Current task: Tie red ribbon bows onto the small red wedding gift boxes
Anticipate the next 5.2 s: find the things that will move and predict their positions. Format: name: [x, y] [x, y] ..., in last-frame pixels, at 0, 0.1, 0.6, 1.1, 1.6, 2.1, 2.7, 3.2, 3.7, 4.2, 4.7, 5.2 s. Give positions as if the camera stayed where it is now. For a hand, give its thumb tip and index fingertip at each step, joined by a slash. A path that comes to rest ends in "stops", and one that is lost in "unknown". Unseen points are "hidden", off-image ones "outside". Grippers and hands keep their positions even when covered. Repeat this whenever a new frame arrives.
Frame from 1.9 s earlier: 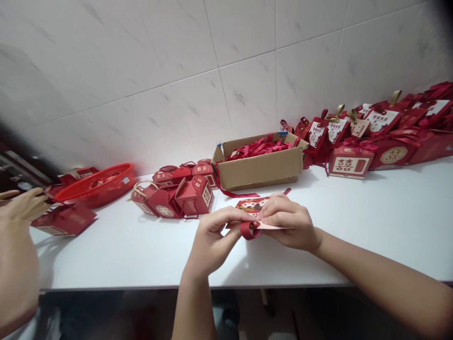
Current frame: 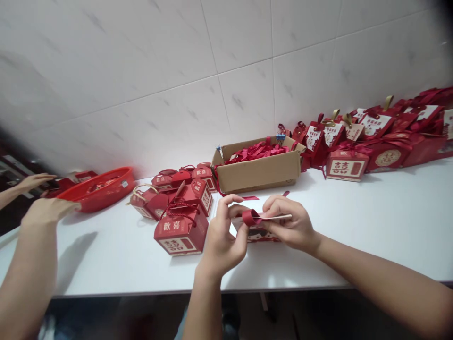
red gift box with cartoon couple print: [263, 228] [263, 228] [313, 209] outside outside outside outside outside hidden hidden hidden hidden
small red gift box with cord handle: [181, 231] [181, 231] [181, 231] [181, 231] [182, 237] [227, 234] [223, 226] [231, 223] [232, 226] [233, 229] stops
red satin ribbon: [224, 194] [224, 194] [224, 194] [224, 194] [224, 194] [224, 194] [245, 204] [296, 116] [273, 231] [249, 267] [253, 271] [255, 274]
left hand: [250, 223]/[244, 203] [251, 221]/[244, 203] [194, 213]/[151, 187] [168, 212]/[135, 196] [198, 225]/[162, 211] [223, 244]/[231, 219] [210, 232]/[212, 227] [225, 209]/[229, 203] [225, 219]/[233, 208] [229, 215]/[230, 203] stops
right hand: [261, 221]/[268, 223] [261, 218]/[268, 220] [318, 218]/[322, 197] [435, 187]/outside [302, 177]/[322, 148] [275, 188]/[268, 190] [254, 201]/[256, 204] [351, 58]/[324, 98] [259, 156]/[267, 155] [238, 204]/[235, 206] [236, 202]/[233, 205] [238, 206]/[236, 208]

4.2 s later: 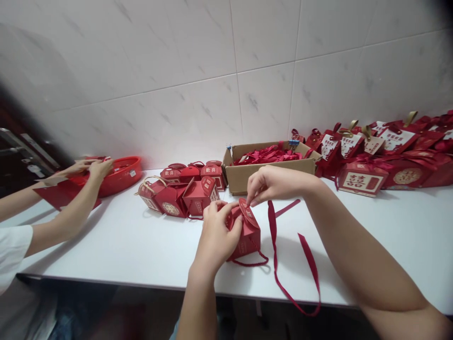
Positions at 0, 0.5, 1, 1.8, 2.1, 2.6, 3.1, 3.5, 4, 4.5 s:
small red gift box with cord handle: [243, 231] [244, 232] [244, 233] [245, 235] [244, 235] [240, 233] [239, 234] stops
red satin ribbon: [279, 279] [279, 281] [280, 283] [278, 280] [278, 280] [269, 256] [260, 195] [247, 231] stops
left hand: [239, 216]/[241, 204] [241, 216]/[243, 207] [240, 214]/[242, 207] [239, 213]/[244, 211] [239, 211]/[242, 210] [213, 199]/[212, 195] [224, 217]/[218, 221] [212, 212]/[211, 208] [212, 213]/[211, 207] [215, 209]/[221, 212]
right hand: [252, 206]/[248, 208] [250, 204]/[246, 207] [251, 208]/[249, 211] [247, 212]/[245, 211] [235, 209]/[232, 201] [227, 201]/[230, 202] [287, 124]/[283, 118] [224, 209]/[224, 211] [223, 214]/[226, 215] [222, 214]/[222, 214]

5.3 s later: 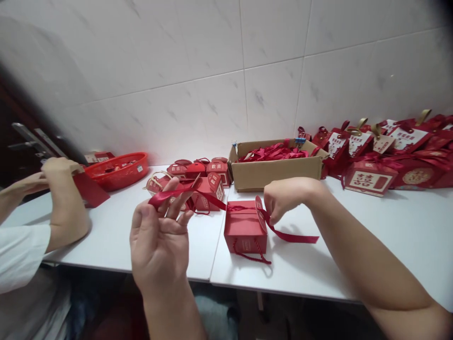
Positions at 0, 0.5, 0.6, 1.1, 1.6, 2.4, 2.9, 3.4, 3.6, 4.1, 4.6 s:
red satin ribbon: [234, 208] [233, 206] [236, 204] [245, 204] [244, 204] [235, 205] [238, 205] [241, 206] [240, 207] [241, 207] [262, 196]
left hand: [149, 205]/[154, 204] [153, 205]/[153, 214] [160, 204]/[159, 213] [182, 197]/[178, 208] [183, 196]/[177, 209] [176, 197]/[172, 210] [171, 198]/[169, 211] unknown
right hand: [273, 225]/[279, 218] [275, 192]/[267, 188] [271, 194]/[271, 195] [266, 201]/[278, 207] [261, 202]/[263, 206] [256, 203]/[264, 203] [259, 200]/[275, 203] [279, 186]/[276, 190] [280, 173]/[273, 183] [276, 158]/[270, 169] [283, 121]/[276, 127]

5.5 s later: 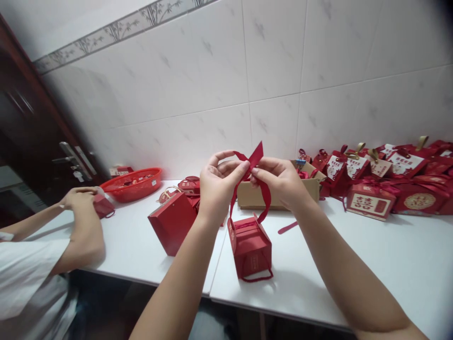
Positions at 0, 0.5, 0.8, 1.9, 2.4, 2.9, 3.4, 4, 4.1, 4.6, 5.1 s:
red satin ribbon: [250, 175] [249, 190] [244, 187] [246, 221] [248, 229] stops
left hand: [249, 163]/[234, 154] [245, 186]/[245, 196] [233, 192]/[240, 192] [186, 247]/[175, 244] [178, 259]/[166, 255] [205, 235]/[202, 231] [245, 229]/[244, 224] [246, 235]/[244, 226] [245, 233]/[242, 222] [236, 221]/[229, 226] [243, 227]/[231, 231]
right hand: [251, 169]/[246, 166] [252, 185]/[249, 194] [254, 185]/[248, 193] [299, 201]/[299, 206] [304, 206]/[318, 217] [279, 214]/[276, 198] [255, 244]/[244, 222] [253, 245]/[245, 224] [254, 243]/[243, 216] [258, 228]/[249, 206] [260, 232]/[251, 217]

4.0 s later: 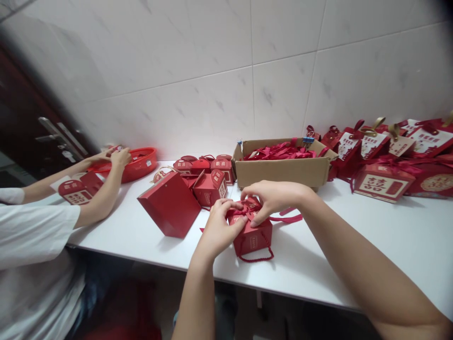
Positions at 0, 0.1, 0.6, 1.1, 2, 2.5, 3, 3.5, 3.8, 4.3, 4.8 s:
red satin ribbon: [248, 212] [248, 212] [248, 210] [248, 210] [247, 209] [244, 197] [244, 199] [247, 207] [247, 206] [239, 201] [242, 211]
left hand: [244, 217]/[243, 208] [244, 216]/[240, 204] [233, 203]/[226, 209] [241, 209]/[228, 214] [236, 211]/[220, 221] unknown
right hand: [252, 229]/[244, 206] [253, 227]/[241, 197] [258, 211]/[248, 187] [260, 215]/[250, 199] [263, 203]/[270, 209] [247, 194]/[238, 193] [246, 202]/[244, 202] [249, 207]/[246, 208] [250, 205]/[249, 207] [243, 212]/[244, 222] [247, 205]/[254, 203]

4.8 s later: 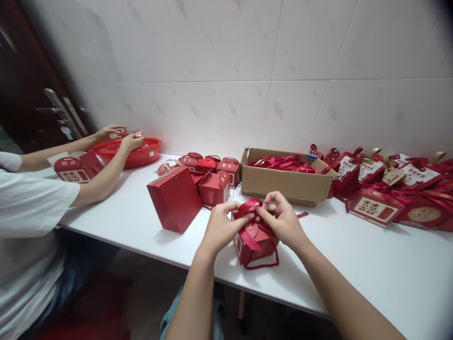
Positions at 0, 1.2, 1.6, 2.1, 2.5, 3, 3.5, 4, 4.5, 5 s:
small red gift box with cord handle: [255, 238] [256, 238] [257, 238] [257, 244] [255, 247] [255, 247] [250, 243] [248, 241] [247, 243] [249, 240]
left hand: [255, 215]/[253, 215] [254, 215]/[252, 214] [253, 216]/[253, 216] [252, 216]/[250, 214] [253, 215]/[241, 197] [257, 223]/[255, 221] [251, 216]/[251, 216] [247, 218]/[248, 220] stops
right hand: [257, 207]/[262, 206] [256, 216]/[253, 212] [258, 215]/[256, 214] [256, 218]/[256, 222] [257, 223]/[256, 230] [256, 221]/[253, 226] [257, 217]/[251, 226] [263, 211]/[262, 196] [262, 215]/[244, 192] [270, 224]/[272, 224]

